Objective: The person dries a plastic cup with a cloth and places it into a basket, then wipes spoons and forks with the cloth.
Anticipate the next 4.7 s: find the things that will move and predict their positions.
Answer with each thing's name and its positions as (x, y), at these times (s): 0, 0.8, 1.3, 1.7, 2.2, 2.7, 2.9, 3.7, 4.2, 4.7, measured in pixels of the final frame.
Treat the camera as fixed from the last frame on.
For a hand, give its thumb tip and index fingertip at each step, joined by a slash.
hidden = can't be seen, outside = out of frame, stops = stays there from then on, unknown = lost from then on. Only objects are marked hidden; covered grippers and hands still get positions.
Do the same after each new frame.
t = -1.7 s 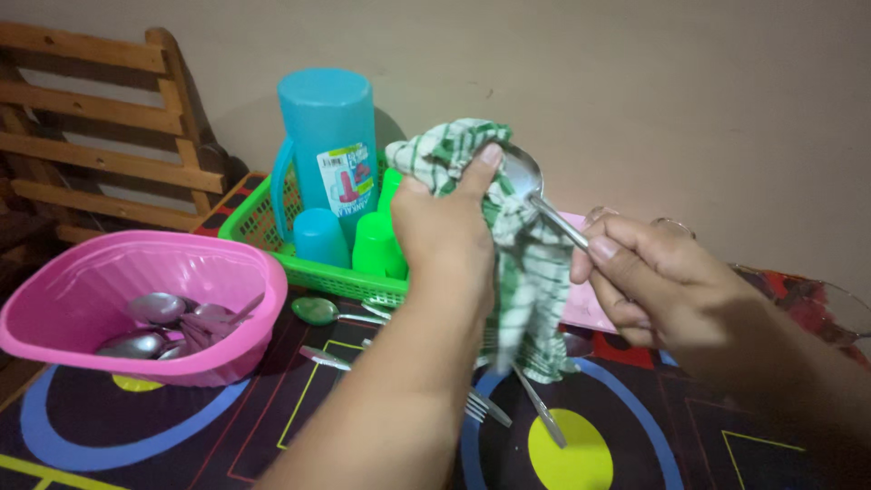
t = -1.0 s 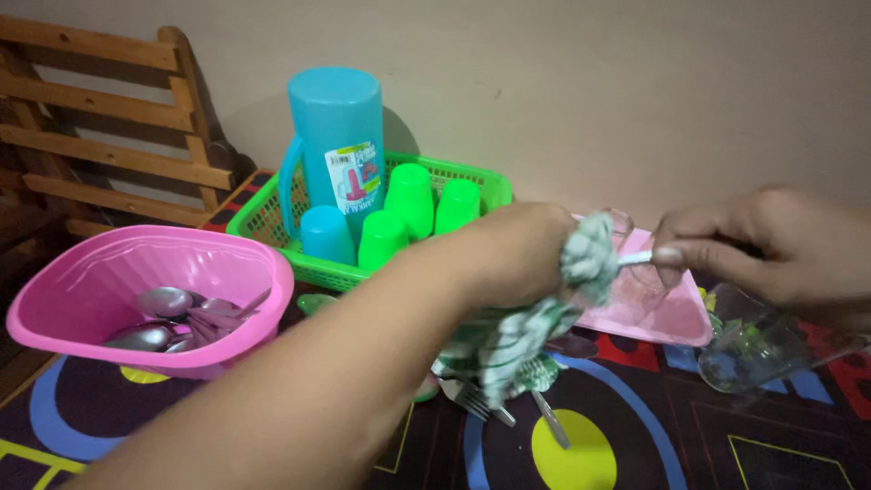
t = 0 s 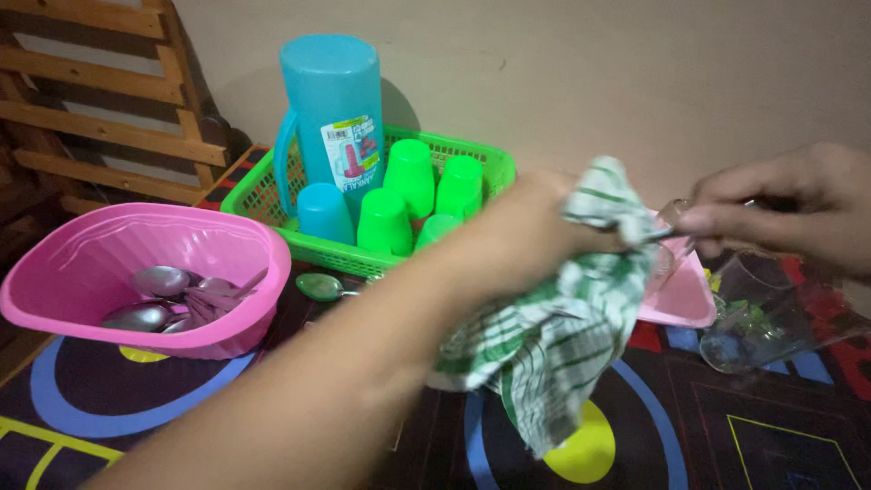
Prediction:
green and white checked cloth: (572, 313) (525, 254) (533, 240) (530, 250) (542, 249) (511, 275) (544, 257) (562, 190) (579, 221) (543, 281)
metal spoon: (656, 234) (543, 200) (553, 200) (559, 205) (564, 211) (595, 226) (627, 206) (563, 182) (565, 165) (615, 246)
left hand: (614, 264)/(612, 242) (527, 132)/(514, 146) (504, 119)/(501, 154) (507, 128)/(503, 164) (498, 126)/(503, 147) (532, 216)/(545, 197) (588, 236)/(593, 212) (511, 125)/(500, 127) (570, 155)/(555, 152) (572, 277)/(564, 243)
right hand: (681, 223)/(675, 243) (615, 244)/(625, 280) (609, 225)/(620, 271) (619, 233)/(626, 279) (616, 237)/(617, 277) (667, 215)/(673, 253) (670, 205)/(689, 245) (606, 235)/(593, 265) (616, 224)/(604, 264) (643, 233)/(666, 266)

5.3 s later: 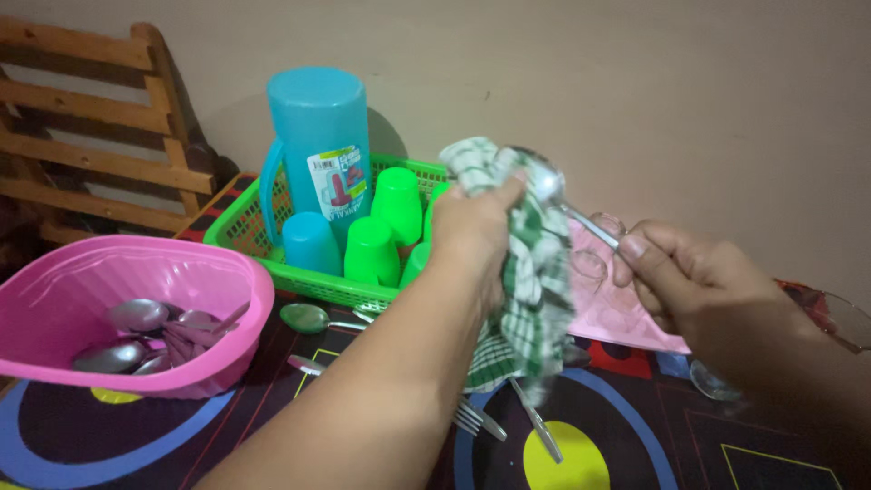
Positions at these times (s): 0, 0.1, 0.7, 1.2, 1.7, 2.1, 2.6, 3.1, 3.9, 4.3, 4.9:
green and white checked cloth: (531, 265) (522, 263) (543, 262) (542, 207) (625, 294) (613, 313) (621, 325) (610, 323) (498, 404) (337, 416) (373, 408)
metal spoon: (572, 212) (556, 218) (560, 192) (567, 165) (635, 169) (607, 183) (616, 171) (593, 182) (450, 258) (210, 305) (183, 320)
left hand: (539, 193)/(520, 193) (509, 158)/(504, 167) (552, 178)/(538, 188) (571, 179)/(559, 180) (624, 237)/(610, 272) (607, 244)/(592, 275) (614, 258)/(596, 265) (597, 238)/(599, 263) (464, 342)/(465, 343) (226, 304)/(261, 309) (309, 331)/(328, 339)
right hand: (630, 251)/(621, 285) (620, 255)/(612, 291) (622, 240)/(617, 276) (599, 241)/(591, 279) (657, 149)/(629, 164) (610, 179)/(591, 181) (621, 155)/(608, 148) (603, 169)/(587, 161) (440, 269)/(421, 266) (353, 361)/(341, 355) (350, 326)/(335, 311)

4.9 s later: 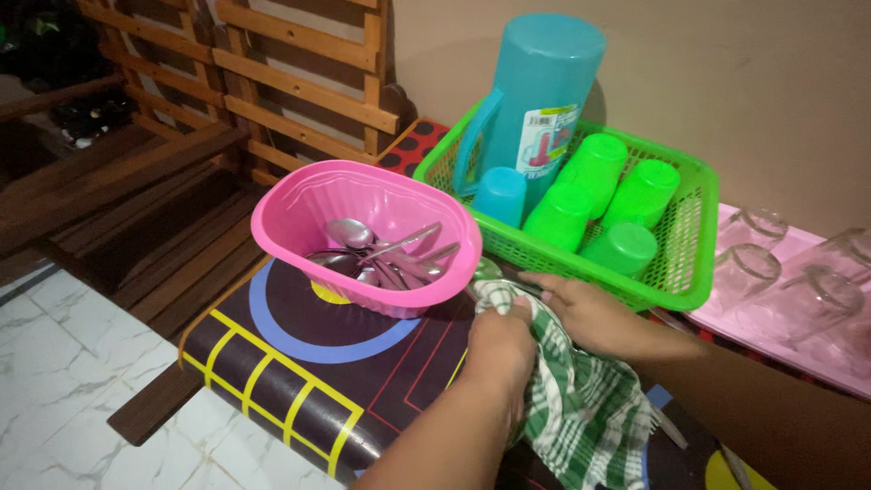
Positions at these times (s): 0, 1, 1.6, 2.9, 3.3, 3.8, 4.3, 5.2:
green and white checked cloth: (578, 388) (590, 401) outside outside outside outside outside outside
metal spoon: (501, 278) (584, 290) (831, 175) outside outside outside outside outside
left hand: (522, 294)/(529, 305) (513, 303)/(525, 329) outside outside/(859, 185) outside outside outside outside
right hand: (542, 296)/(523, 278) (600, 315)/(604, 304) (859, 278)/(815, 249) outside outside outside outside outside

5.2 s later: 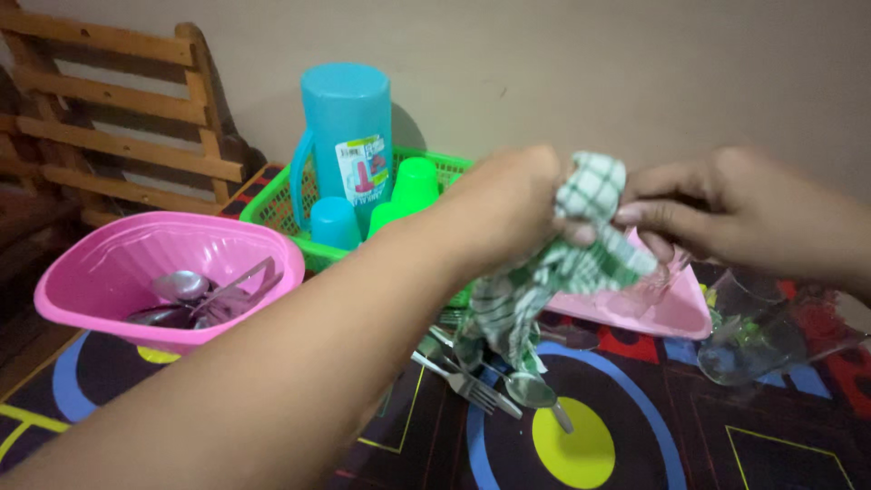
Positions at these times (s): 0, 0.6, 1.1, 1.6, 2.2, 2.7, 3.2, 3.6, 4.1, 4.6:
green and white checked cloth: (551, 265) (529, 240) (541, 249) (543, 276) (579, 229) (573, 227) (541, 268) (526, 264) (515, 225) (507, 179)
metal spoon: (615, 214) (604, 184) (602, 203) (614, 219) (570, 183) (588, 187) (567, 236) (552, 242) (546, 236) (545, 232)
left hand: (572, 244)/(558, 208) (550, 163)/(548, 152) (551, 165)/(540, 156) (571, 202)/(563, 179) (565, 152)/(570, 173) (594, 196)/(572, 168) (553, 195)/(561, 204) (550, 181)/(540, 206) (526, 160)/(515, 174) (509, 133)/(507, 167)
right hand: (633, 219)/(624, 224) (642, 207)/(626, 217) (633, 211)/(621, 222) (632, 213)/(618, 218) (600, 240)/(576, 238) (607, 234)/(591, 244) (583, 258)/(575, 291) (570, 265)/(552, 286) stops

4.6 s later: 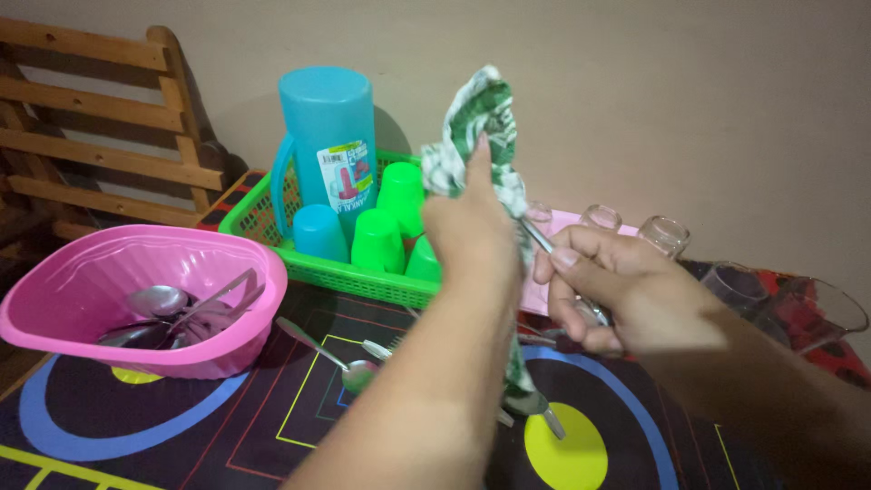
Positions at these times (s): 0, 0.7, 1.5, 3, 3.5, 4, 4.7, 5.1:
green and white checked cloth: (497, 184) (514, 228) (511, 312) (596, 205) (571, 232) (531, 234) (594, 212) (628, 271)
metal spoon: (538, 237) (546, 227) (610, 247) (576, 198) (589, 212) (573, 223) (580, 165) (637, 170)
left hand: (498, 136)/(496, 171) (536, 152)/(517, 195) (511, 251)/(534, 232) (594, 165)/(585, 192) (579, 173)/(573, 179) (535, 152)/(526, 186) (568, 208)/(562, 219) (617, 255)/(595, 266)
right hand: (565, 266)/(549, 291) (574, 260)/(556, 278) (632, 241)/(649, 265) (594, 239)/(598, 274) (606, 236)/(599, 267) (598, 250)/(583, 268) (643, 186)/(616, 200) (647, 139)/(630, 149)

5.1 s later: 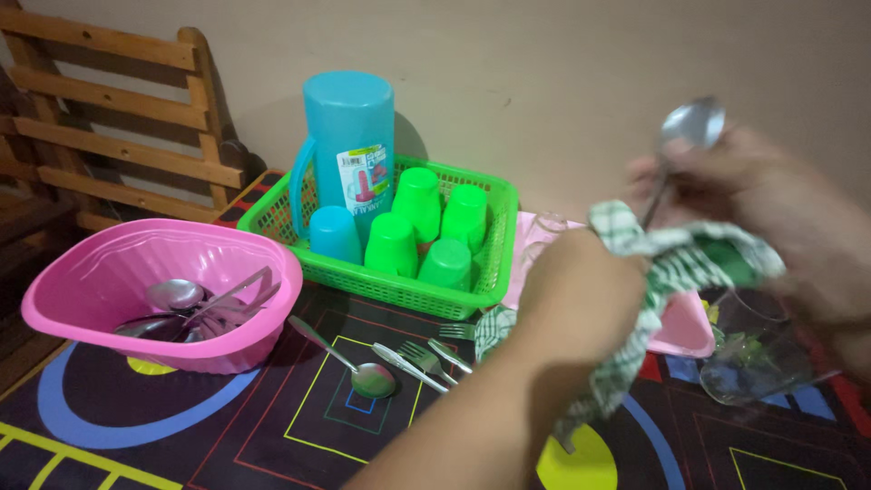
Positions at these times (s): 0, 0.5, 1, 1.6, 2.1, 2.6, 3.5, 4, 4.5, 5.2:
green and white checked cloth: (653, 279) (601, 254) (559, 237) (579, 255) (554, 245) (573, 283) (538, 223) (535, 245) (547, 221) (597, 208)
metal spoon: (667, 177) (710, 162) (592, 252) (599, 262) (645, 228) (638, 242) (571, 256) (574, 259) (583, 241) (584, 213)
left hand: (643, 262)/(619, 272) (592, 209)/(611, 213) (545, 197)/(544, 195) (570, 218)/(566, 225) (521, 216)/(519, 199) (551, 248)/(568, 226) (534, 175)/(526, 178) (535, 189)/(520, 196) (541, 172)/(528, 186) (582, 222)/(601, 257)
right hand: (678, 146)/(659, 155) (706, 151)/(688, 165) (591, 253)/(587, 284) (590, 260)/(589, 288) (645, 226)/(655, 253) (651, 244)/(645, 250) (605, 262)/(602, 310) (602, 272)/(605, 317) (602, 256)/(595, 288) (592, 250)/(585, 283)

